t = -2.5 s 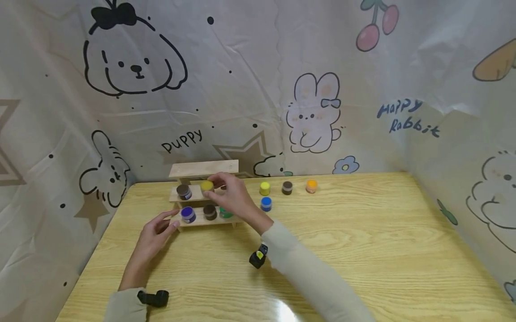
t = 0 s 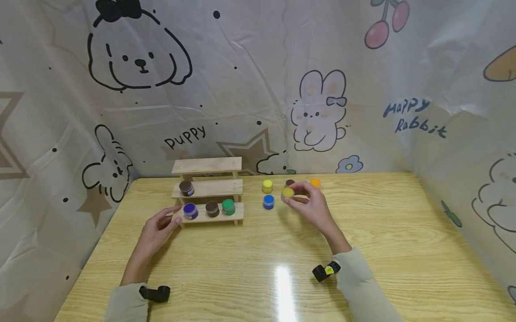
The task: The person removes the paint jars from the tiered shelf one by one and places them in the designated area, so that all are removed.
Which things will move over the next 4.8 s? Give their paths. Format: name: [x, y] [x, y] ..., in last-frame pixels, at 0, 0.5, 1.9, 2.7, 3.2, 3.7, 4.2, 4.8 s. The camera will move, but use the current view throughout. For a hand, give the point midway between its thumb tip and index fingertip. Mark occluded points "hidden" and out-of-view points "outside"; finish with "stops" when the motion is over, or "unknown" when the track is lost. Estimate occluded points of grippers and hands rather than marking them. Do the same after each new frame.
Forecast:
right hand: [286, 193] [290, 197] [292, 193] [265, 190] [227, 190] [201, 189] [189, 187] [189, 186]

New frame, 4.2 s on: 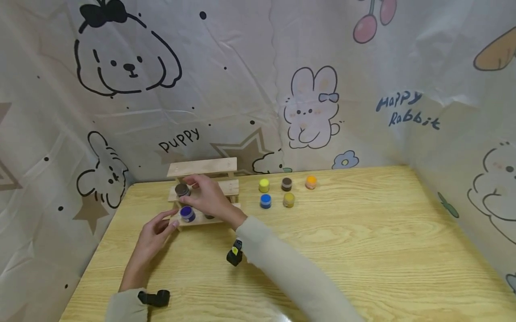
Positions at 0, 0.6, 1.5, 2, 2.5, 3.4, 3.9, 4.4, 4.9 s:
brown paint jar: [182, 191] [182, 191] [187, 191] [193, 194] [209, 198] [252, 201] [276, 194] [298, 190] [313, 190]
right hand: [184, 190] [184, 189] [189, 190] [193, 194] [209, 198] [250, 200] [275, 194] [296, 190] [311, 189]

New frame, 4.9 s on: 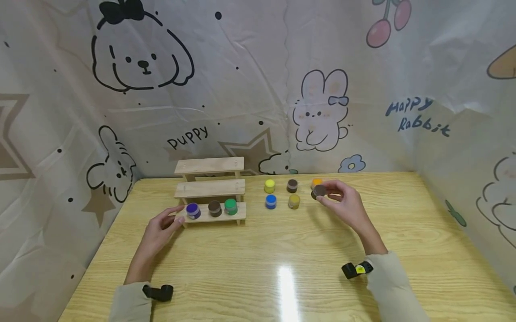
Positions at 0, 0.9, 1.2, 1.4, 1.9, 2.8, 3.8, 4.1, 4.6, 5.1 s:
right hand: [318, 191] [321, 198] [320, 198] [320, 197] [313, 190] [263, 200] [231, 203] [230, 204] [231, 205] [235, 206]

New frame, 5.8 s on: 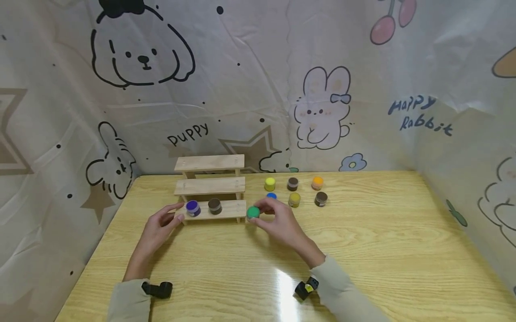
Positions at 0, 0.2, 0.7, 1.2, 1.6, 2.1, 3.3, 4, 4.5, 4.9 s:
green paint jar: [253, 214] [261, 216] [270, 217] stops
right hand: [251, 212] [258, 215] [268, 216] [271, 216] [272, 216] [271, 211] [225, 205] [214, 203] stops

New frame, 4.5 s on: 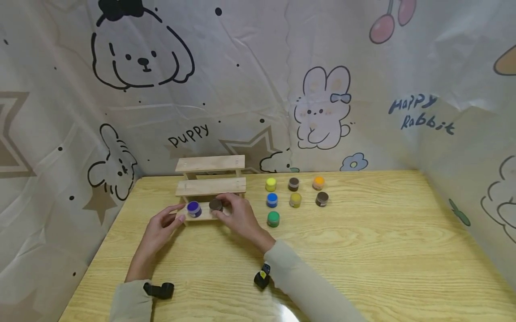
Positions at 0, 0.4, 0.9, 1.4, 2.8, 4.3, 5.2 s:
brown paint jar: [215, 206] [217, 206] [223, 209] [240, 212] [285, 214] [299, 218] [299, 219]
right hand: [216, 204] [217, 204] [223, 208] [238, 210] [283, 212] [297, 213] [259, 213]

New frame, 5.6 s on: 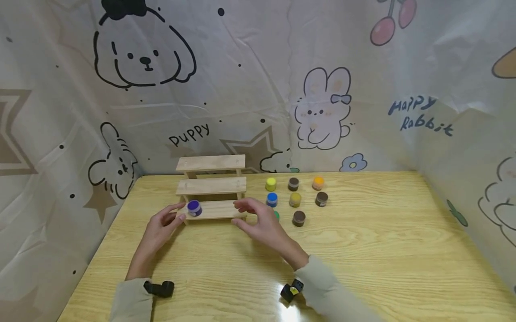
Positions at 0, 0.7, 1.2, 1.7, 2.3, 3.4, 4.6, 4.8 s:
purple paint jar: [194, 208] [194, 208] [195, 208] [194, 208] [199, 208] [240, 215] [291, 214] [300, 211]
right hand: [234, 211] [203, 207] [196, 206] [194, 206] [198, 206] [238, 214] [287, 212] [296, 211]

